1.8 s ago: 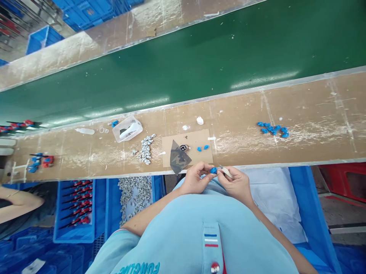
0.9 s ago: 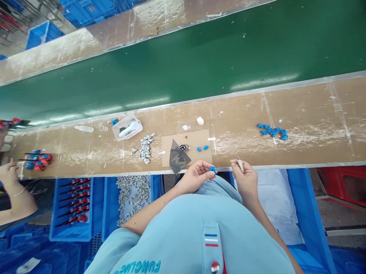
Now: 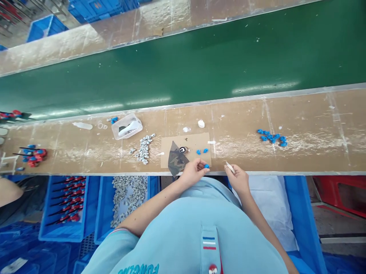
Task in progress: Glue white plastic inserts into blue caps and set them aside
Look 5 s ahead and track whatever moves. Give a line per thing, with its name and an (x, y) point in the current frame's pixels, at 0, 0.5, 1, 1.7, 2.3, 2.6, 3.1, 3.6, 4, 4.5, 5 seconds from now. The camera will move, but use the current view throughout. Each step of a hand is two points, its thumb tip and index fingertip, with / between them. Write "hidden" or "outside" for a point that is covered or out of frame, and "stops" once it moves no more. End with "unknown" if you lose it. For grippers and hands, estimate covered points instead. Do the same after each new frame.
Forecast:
small white-handled tool: (230, 167) (294, 152) (288, 152) (236, 171) (219, 170) (216, 167) (214, 166) (212, 167) (212, 172) stops
blue plastic cap: (206, 166) (197, 154) (197, 158) hidden hidden hidden (196, 158) stops
blue plastic cap: (283, 144) (283, 144) (280, 145) (213, 165) (200, 168) (201, 167) (203, 166) (203, 167) (204, 170) stops
left hand: (208, 170)/(205, 168) (197, 156)/(198, 155) (198, 159)/(198, 156) (216, 167)/(213, 160) (206, 169)/(203, 164) (207, 170)/(203, 163) (207, 168)/(203, 165) (209, 169)/(205, 165) (211, 172)/(206, 169) stops
right hand: (224, 166)/(225, 173) (285, 144)/(285, 147) (273, 143)/(274, 144) (217, 169)/(218, 158) (222, 167)/(217, 176) (220, 168)/(212, 166) (215, 169)/(211, 171) (214, 169)/(210, 172) (212, 173)/(212, 181) (212, 176)/(210, 183) (212, 176)/(211, 184)

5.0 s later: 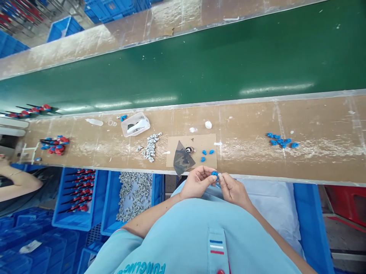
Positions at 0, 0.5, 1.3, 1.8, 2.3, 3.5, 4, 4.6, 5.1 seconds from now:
right hand: (220, 178)/(218, 186) (221, 175)/(217, 183) (222, 174)/(220, 185) (224, 173)/(221, 180) (221, 174)/(220, 182) (225, 176)/(221, 187) (223, 178)/(222, 188) (229, 178)/(226, 190) (225, 177)/(222, 189)

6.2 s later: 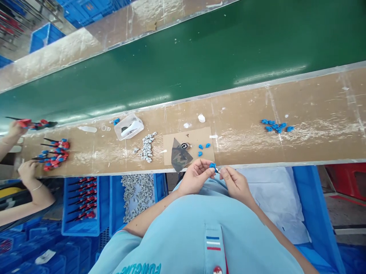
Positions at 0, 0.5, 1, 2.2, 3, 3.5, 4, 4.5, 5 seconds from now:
small white-handled tool: (219, 171) (219, 171) (218, 171) (238, 162) (298, 133) (244, 163) (226, 170) (217, 168) (217, 171)
blue plastic cap: (213, 166) (214, 166) (213, 167) (202, 159) (200, 155) stops
blue plastic cap: (289, 129) (289, 129) (289, 129) (289, 129) (298, 129) (233, 158) (198, 164) (200, 166) (212, 169)
left hand: (218, 169)/(212, 165) (220, 171)/(213, 165) (221, 171)/(212, 166) (203, 162)/(203, 160) (204, 157)/(207, 153) (231, 160)/(226, 156) (214, 164)/(213, 159) (213, 167)/(211, 162) (218, 170)/(214, 164)
right hand: (222, 169)/(222, 180) (220, 168)/(221, 180) (220, 167)/(221, 180) (232, 157)/(231, 168) (288, 126)/(290, 126) (228, 162)/(223, 155) (227, 165)/(219, 169) (217, 167)/(222, 179) (218, 168)/(221, 180)

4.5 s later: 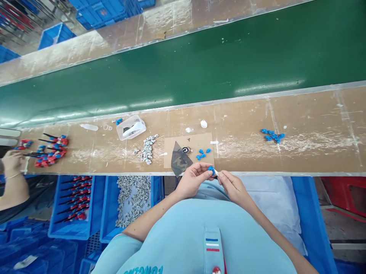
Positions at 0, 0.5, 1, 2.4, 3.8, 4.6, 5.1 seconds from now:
blue plastic cap: (211, 170) (218, 172) (219, 168) (220, 168) (221, 171) (218, 169) (222, 171)
right hand: (218, 172)/(221, 185) (219, 174)/(221, 186) (218, 171)/(222, 183) (219, 172)/(220, 184) (220, 175)/(219, 187) (228, 173)/(224, 182) (217, 174)/(220, 187)

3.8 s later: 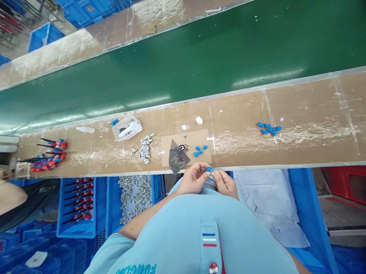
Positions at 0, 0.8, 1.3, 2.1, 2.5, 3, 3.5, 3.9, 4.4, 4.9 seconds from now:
small white-handled tool: (213, 174) (219, 169) (212, 174) (216, 177) (216, 173) (212, 175) (213, 177) (251, 175) (210, 173) (209, 174)
blue plastic cap: (208, 170) (207, 167) (209, 169) (211, 175) (205, 170) (208, 171) (209, 174) (196, 176) (204, 169) (204, 171)
left hand: (213, 174)/(209, 169) (213, 169)/(208, 164) (215, 173)/(211, 168) (212, 178)/(209, 173) (212, 172)/(207, 168) (214, 175)/(210, 170) (214, 178)/(211, 172) (205, 174)/(201, 171) (210, 172)/(206, 168) (208, 175)/(205, 170)
right hand: (215, 172)/(215, 183) (222, 169)/(219, 178) (212, 171)/(216, 183) (233, 174)/(232, 184) (220, 171)/(221, 183) (213, 172)/(215, 184) (213, 176)/(214, 186) (245, 167)/(243, 178) (211, 170)/(214, 181) (210, 171)/(215, 181)

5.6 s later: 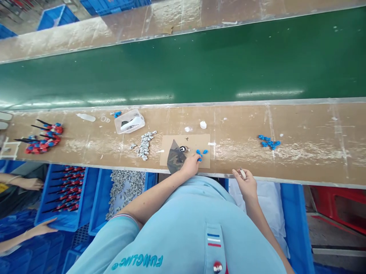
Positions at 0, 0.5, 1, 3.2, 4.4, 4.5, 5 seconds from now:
small white-handled tool: (242, 174) (280, 155) (279, 153) (221, 171) (216, 176) stops
blue plastic cap: (273, 148) (273, 148) (271, 148) (212, 167) (215, 171) (214, 171) (214, 174)
left hand: (198, 162)/(202, 160) (199, 158)/(204, 153) (198, 159)/(202, 153) (216, 170)/(211, 166) (220, 176)/(216, 171) (220, 176)/(215, 171) (219, 179)/(214, 173)
right hand: (236, 168)/(237, 172) (274, 153)/(273, 151) (267, 148)/(269, 147) (227, 172)/(218, 172) (219, 173)/(218, 184) (220, 174)/(218, 185) (218, 179)/(215, 188)

